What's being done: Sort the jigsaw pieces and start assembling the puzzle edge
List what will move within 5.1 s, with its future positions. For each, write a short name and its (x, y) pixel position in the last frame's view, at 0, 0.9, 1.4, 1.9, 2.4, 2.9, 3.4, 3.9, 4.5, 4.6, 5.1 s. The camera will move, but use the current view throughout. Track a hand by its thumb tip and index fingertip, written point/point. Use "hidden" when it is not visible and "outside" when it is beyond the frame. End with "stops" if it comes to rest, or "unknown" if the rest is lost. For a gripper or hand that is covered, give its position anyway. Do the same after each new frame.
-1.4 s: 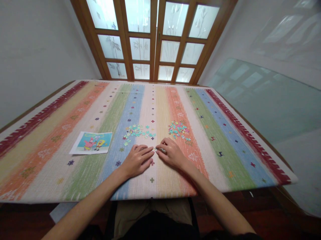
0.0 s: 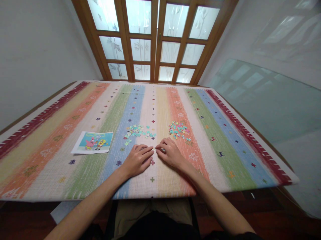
left hand: (151, 158)/(156, 154) (151, 158)/(156, 154) (151, 158)/(156, 154) (154, 158)/(160, 152) (155, 158)/(160, 152) (155, 158)/(161, 152) (155, 158)/(161, 152) (142, 151)/(145, 143) (126, 147)/(125, 143) (126, 147)/(125, 144) (129, 147)/(130, 146)
right hand: (157, 150)/(156, 150) (163, 151)/(163, 151) (163, 151)/(162, 150) stops

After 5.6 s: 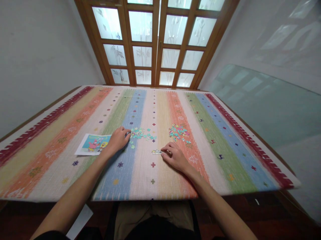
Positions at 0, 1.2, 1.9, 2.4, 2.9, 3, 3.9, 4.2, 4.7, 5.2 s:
small puzzle edge piece: hidden (126, 139) (127, 139) (153, 146) (160, 151) stops
left hand: (130, 134)/(131, 133) (127, 136)/(127, 135) (127, 136)/(127, 135) (152, 150)/(153, 147) (159, 154)/(159, 152) (159, 154)/(159, 151) (157, 167)/(160, 159) stops

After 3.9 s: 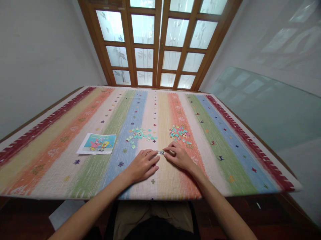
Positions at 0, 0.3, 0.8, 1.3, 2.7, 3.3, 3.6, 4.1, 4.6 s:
pale puzzle edge piece: hidden hidden hidden hidden hidden hidden (133, 133) (135, 132) (143, 151)
left hand: (157, 167)/(160, 160) (157, 167)/(161, 158) (157, 166)/(161, 158) (156, 165)/(161, 158) (141, 147)/(144, 144) (134, 135)/(135, 135) (134, 135)/(133, 135) (134, 134)/(135, 132) (143, 152)/(142, 152)

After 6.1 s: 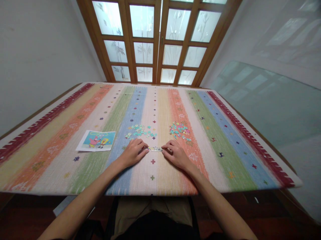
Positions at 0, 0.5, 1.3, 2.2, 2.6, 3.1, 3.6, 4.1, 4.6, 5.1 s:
right hand: (163, 151)/(161, 151) (163, 151)/(161, 151) (163, 151)/(161, 151) (163, 150)/(161, 150) (163, 150)/(161, 150) (156, 154)/(152, 152) (156, 154)/(151, 151) (165, 151)/(162, 146) (166, 151)/(164, 149) (167, 151)/(164, 149)

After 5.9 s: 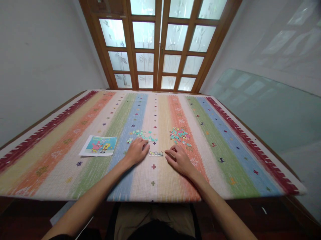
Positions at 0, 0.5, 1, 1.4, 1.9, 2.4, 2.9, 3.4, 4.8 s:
left hand: (148, 145)/(149, 144) (148, 143)/(147, 145) (142, 146)/(140, 146) (141, 134)/(141, 134) (140, 136)/(140, 135) (139, 135)/(140, 137) (139, 135)/(139, 136) (140, 135)/(139, 135) (129, 141)/(130, 140)

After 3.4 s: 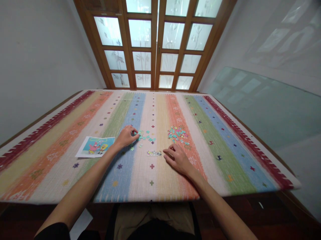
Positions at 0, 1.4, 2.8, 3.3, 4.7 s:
left hand: (137, 134)/(137, 135) (127, 141)/(128, 140) stops

